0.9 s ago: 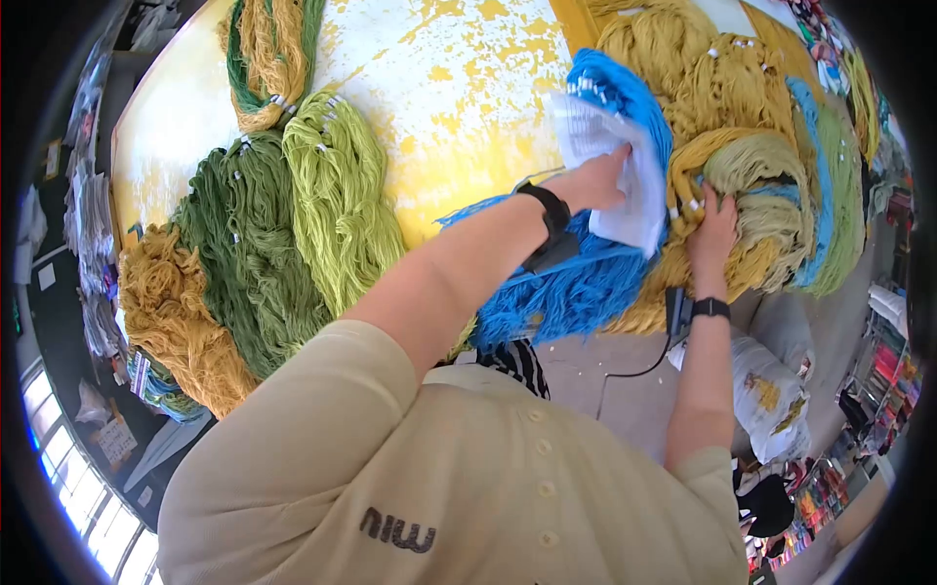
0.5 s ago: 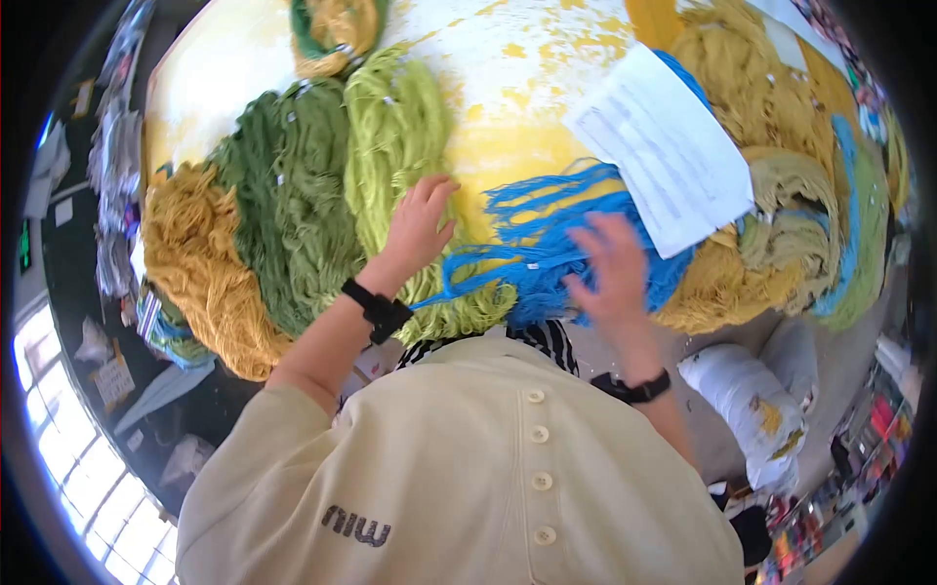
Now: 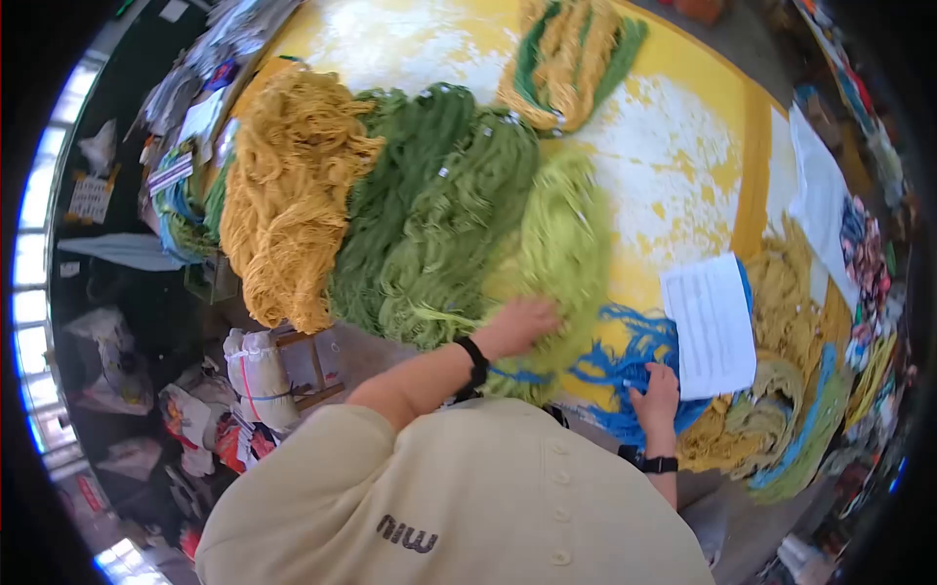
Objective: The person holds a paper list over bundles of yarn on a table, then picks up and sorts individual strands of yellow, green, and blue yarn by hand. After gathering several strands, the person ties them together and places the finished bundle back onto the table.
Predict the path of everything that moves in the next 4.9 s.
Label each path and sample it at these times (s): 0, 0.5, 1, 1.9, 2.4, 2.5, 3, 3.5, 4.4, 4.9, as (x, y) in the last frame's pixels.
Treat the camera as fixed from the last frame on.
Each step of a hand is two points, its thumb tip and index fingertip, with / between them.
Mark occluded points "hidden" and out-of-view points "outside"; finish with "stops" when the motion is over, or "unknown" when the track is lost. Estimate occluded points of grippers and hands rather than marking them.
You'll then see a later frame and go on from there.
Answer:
lime green yarn bundle: (559, 263) (551, 298) stops
olive green yarn bundle: (457, 227) (457, 227) (457, 227) (421, 259) (414, 264) stops
dark green yarn bundle: (395, 190) (395, 190) (395, 190) (395, 190) (395, 190) (395, 190) (395, 190) (395, 190) (427, 201) (434, 237)
bunch of mixed green yarn strands: hidden hidden hidden (238, 354) (320, 294) (328, 276) (365, 256) (295, 298) (197, 358) (243, 297)
left hand: (528, 347)/(564, 317) (433, 318)/(431, 265) (438, 301)/(435, 295) (255, 328)/(268, 337) (321, 269)/(335, 278) (338, 257)/(351, 269) (406, 260)/(405, 250) (249, 297)/(264, 297) (108, 399)/(111, 386) (227, 288)/(236, 283)
right hand: (637, 390)/(650, 367) (615, 253)/(618, 250) (541, 267)/(549, 258) (422, 262)/(418, 218) (509, 224)/(508, 212) (500, 199)/(495, 194) (398, 263)/(395, 243) (429, 100)/(427, 93) (459, 181)/(463, 179) (378, 105)/(380, 97)

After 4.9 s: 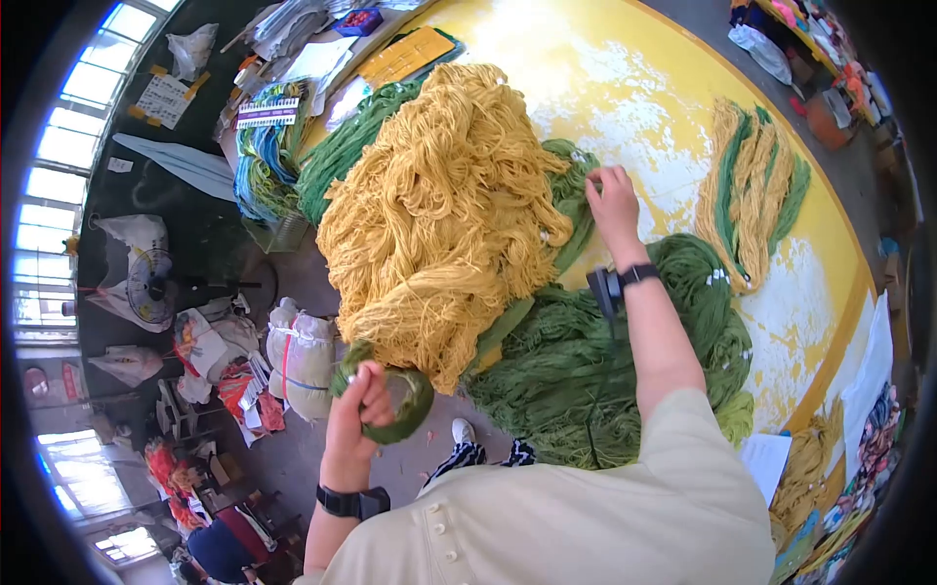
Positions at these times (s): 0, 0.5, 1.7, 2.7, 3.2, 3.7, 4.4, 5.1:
medium green yarn bundle: (568, 197) (602, 261) (606, 268) stops
large golden yellow yarn bundle: (439, 219) (439, 219) (439, 219) (394, 241) (477, 170) (460, 148) (467, 171) (467, 171)
bunch of mixed green yarn strands: (381, 392) (379, 397) (345, 449) (180, 383) (208, 315) (239, 197) (256, 202) (240, 223)
left hand: (357, 370)/(372, 369) (372, 378)/(386, 381) (339, 431)/(352, 435) (164, 360)/(167, 363) (194, 291)/(196, 296) (237, 187)/(240, 195) (250, 194)/(252, 200) (240, 207)/(241, 215)
right hand: (588, 183)/(593, 175) (644, 263)/(653, 243) unknown

